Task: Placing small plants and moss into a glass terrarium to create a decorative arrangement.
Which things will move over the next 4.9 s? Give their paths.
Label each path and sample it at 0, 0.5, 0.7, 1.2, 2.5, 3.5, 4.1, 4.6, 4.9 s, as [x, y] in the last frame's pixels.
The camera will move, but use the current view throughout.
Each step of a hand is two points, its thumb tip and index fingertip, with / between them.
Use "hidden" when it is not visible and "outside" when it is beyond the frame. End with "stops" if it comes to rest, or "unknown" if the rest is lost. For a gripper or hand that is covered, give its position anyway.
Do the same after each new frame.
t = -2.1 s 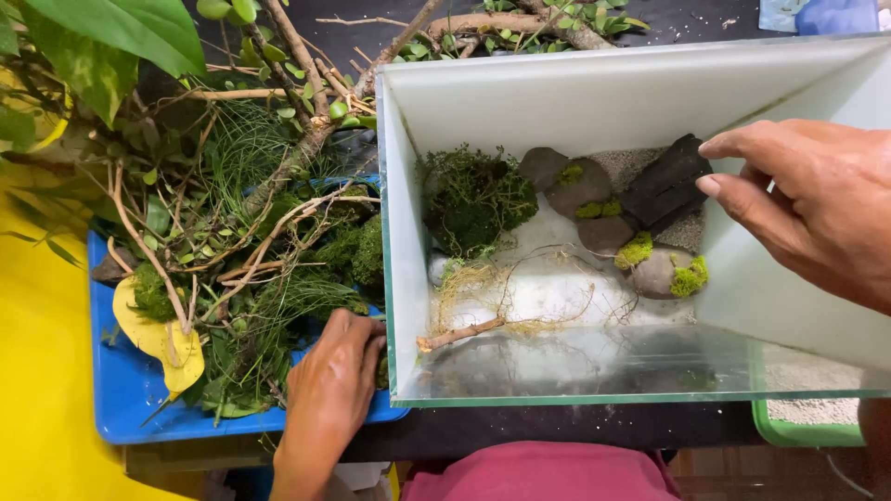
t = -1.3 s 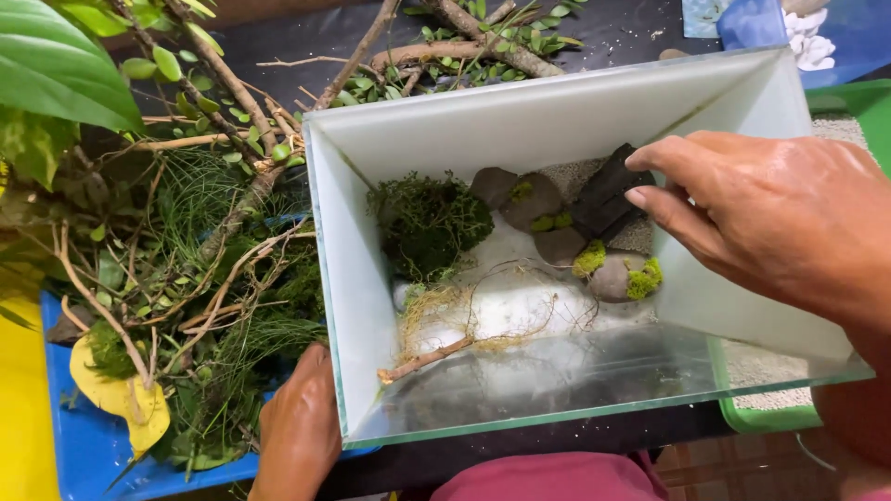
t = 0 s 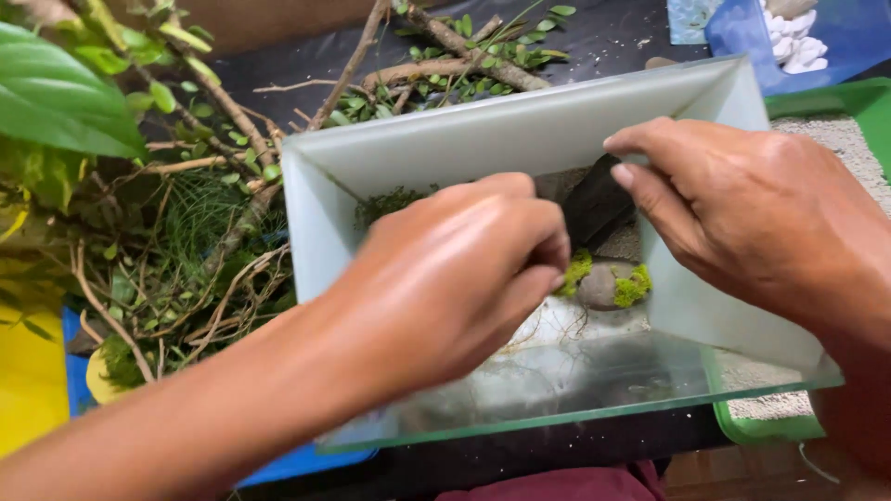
left hand: [549, 274]/[540, 283] [584, 278]/[594, 272] [585, 280]/[594, 277] [572, 293]/[592, 287] [592, 330]/[577, 343] [623, 332]/[588, 337] [585, 285]/[593, 295] [588, 275]/[595, 279] [594, 269]/[610, 272]
right hand: [629, 177]/[618, 142] [689, 138]/[668, 108] [670, 145]/[656, 112] [659, 155]/[643, 132] [634, 169]/[641, 164] [632, 176]/[640, 167] [631, 181]/[639, 167] [634, 186]/[639, 164] [634, 188]/[635, 165]

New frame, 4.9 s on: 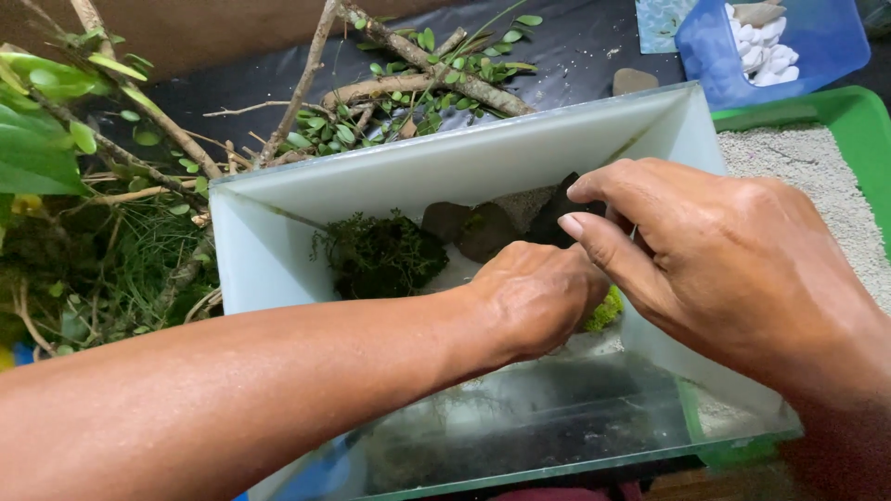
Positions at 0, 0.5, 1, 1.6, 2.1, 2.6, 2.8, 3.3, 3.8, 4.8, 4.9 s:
left hand: [559, 298]/[576, 300] [538, 326]/[547, 329] [570, 291]/[572, 299] [578, 310]/[574, 313] [564, 321]/[563, 329] [594, 321]/[591, 323] [585, 313]/[585, 321] [564, 314]/[565, 328] [571, 311]/[584, 321] [591, 301]/[615, 285] [588, 302]/[612, 286]

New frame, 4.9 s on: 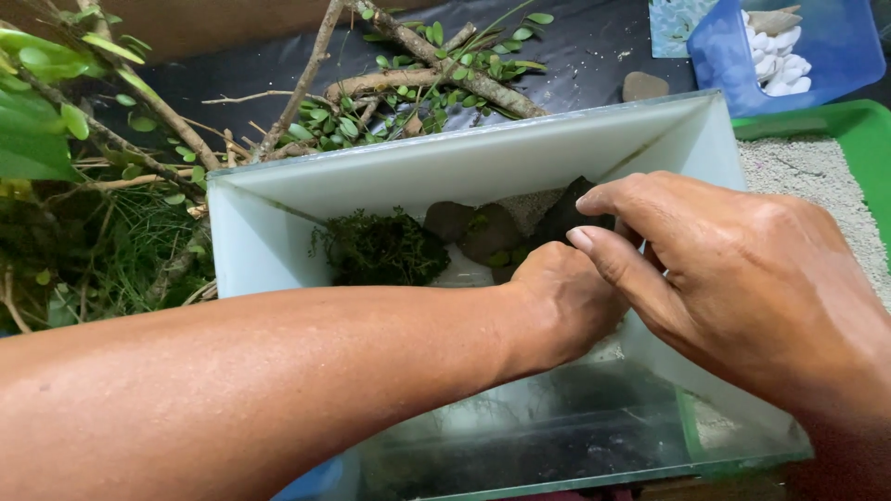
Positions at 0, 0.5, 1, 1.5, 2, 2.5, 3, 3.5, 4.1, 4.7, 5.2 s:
left hand: [590, 309]/[614, 293] [544, 328]/[575, 332] outside/[114, 469] [261, 432]/[270, 411] [276, 406]/[267, 395] [285, 392]/[284, 380] [275, 419]/[286, 409] [264, 418]/[271, 413] [268, 440]/[283, 404] [274, 449]/[270, 433] [300, 446]/[318, 425]
right hand: [594, 241]/[594, 209] [592, 237]/[596, 201] [592, 248]/[594, 216] [574, 302]/[569, 261] [569, 306]/[567, 270] [561, 312]/[561, 273] [558, 312]/[560, 274] [560, 308]/[561, 270] [562, 312]/[560, 270] [566, 317]/[564, 276] [565, 319]/[563, 280]

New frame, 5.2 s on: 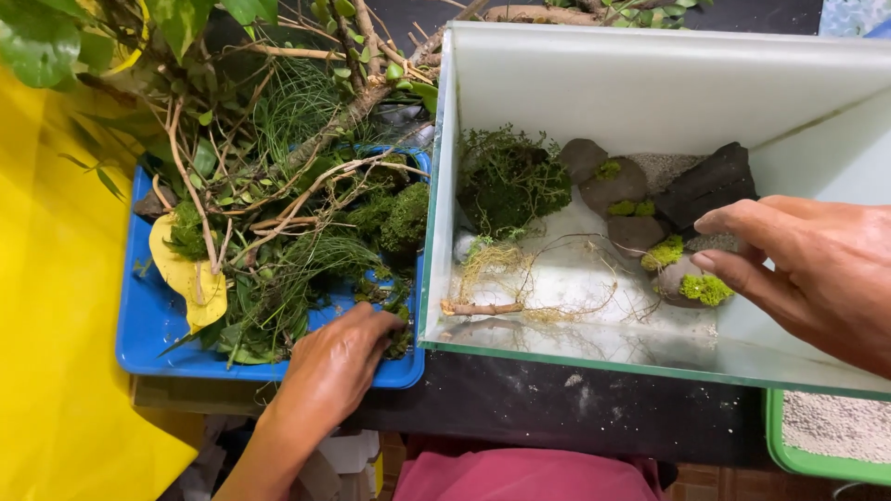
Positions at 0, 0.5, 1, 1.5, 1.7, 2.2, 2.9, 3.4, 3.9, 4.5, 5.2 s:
left hand: [383, 336]/[400, 324] [385, 333]/[383, 337] [376, 323]/[407, 303] [379, 327]/[381, 328] [377, 322]/[377, 322] [383, 323]/[379, 323] [319, 323]/[316, 310] [673, 232]/[669, 249] [673, 256]/[667, 271] [660, 259]/[670, 273] [672, 255]/[670, 268]
right hand: [700, 259]/[702, 225] [699, 262]/[702, 230] [699, 264]/[702, 231] [699, 270]/[708, 239] [698, 268]/[707, 238] [702, 264]/[706, 227] [730, 245]/[729, 208] [888, 207]/[886, 173] outside outside [864, 242]/[875, 191]

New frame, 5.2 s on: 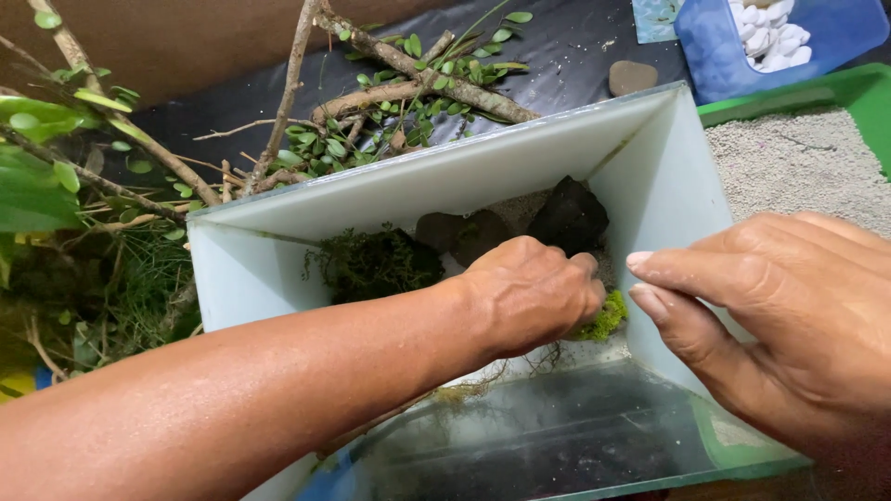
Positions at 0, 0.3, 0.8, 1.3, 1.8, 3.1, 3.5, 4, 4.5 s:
left hand: [556, 295]/[562, 306] [551, 300]/[564, 311] [553, 297]/[562, 312] [557, 304]/[568, 315] [555, 305]/[561, 323] [555, 308]/[560, 329] [556, 307]/[558, 331] [531, 314]/[526, 334] [205, 478]/[213, 477]
right hand: [652, 303]/[640, 252] [648, 300]/[638, 255] [647, 300]/[634, 260] [642, 300]/[632, 259] [640, 299]/[632, 260] [639, 294]/[629, 256] [636, 299]/[631, 259] [617, 325]/[618, 294] [580, 329]/[585, 298]

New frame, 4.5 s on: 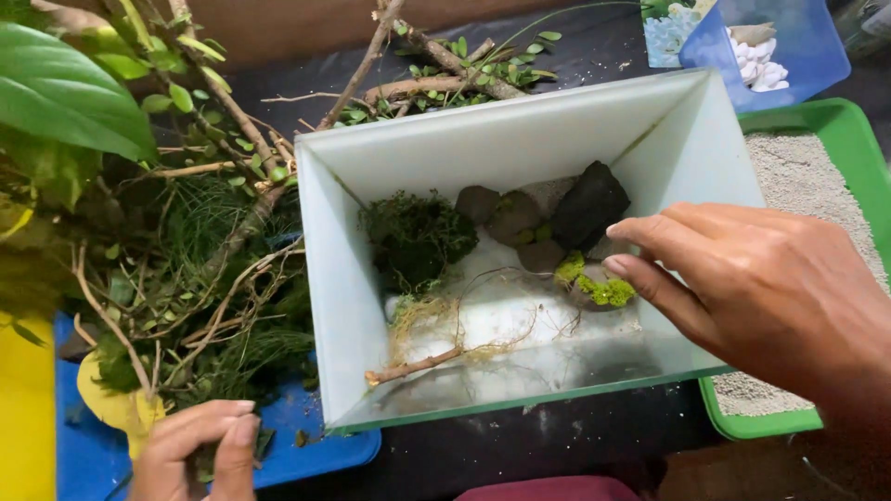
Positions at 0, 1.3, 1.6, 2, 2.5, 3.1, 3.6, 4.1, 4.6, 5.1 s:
left hand: [245, 409]/[248, 412] [359, 391]/[343, 371] [339, 384]/[335, 372] [303, 389]/[303, 369] [339, 408]/[340, 397] [354, 406]/[352, 397] [333, 406]/[334, 401] [435, 368]/[449, 372] [575, 268]/[592, 281] [568, 268]/[585, 277]
right hand: [623, 262]/[625, 240] [619, 274]/[616, 233] [617, 278]/[614, 232] [621, 277]/[613, 238] [626, 272]/[616, 231] [616, 272]/[610, 234] [658, 255]/[642, 226] [700, 240]/[690, 209] [774, 257]/[768, 224] [777, 267]/[760, 236]

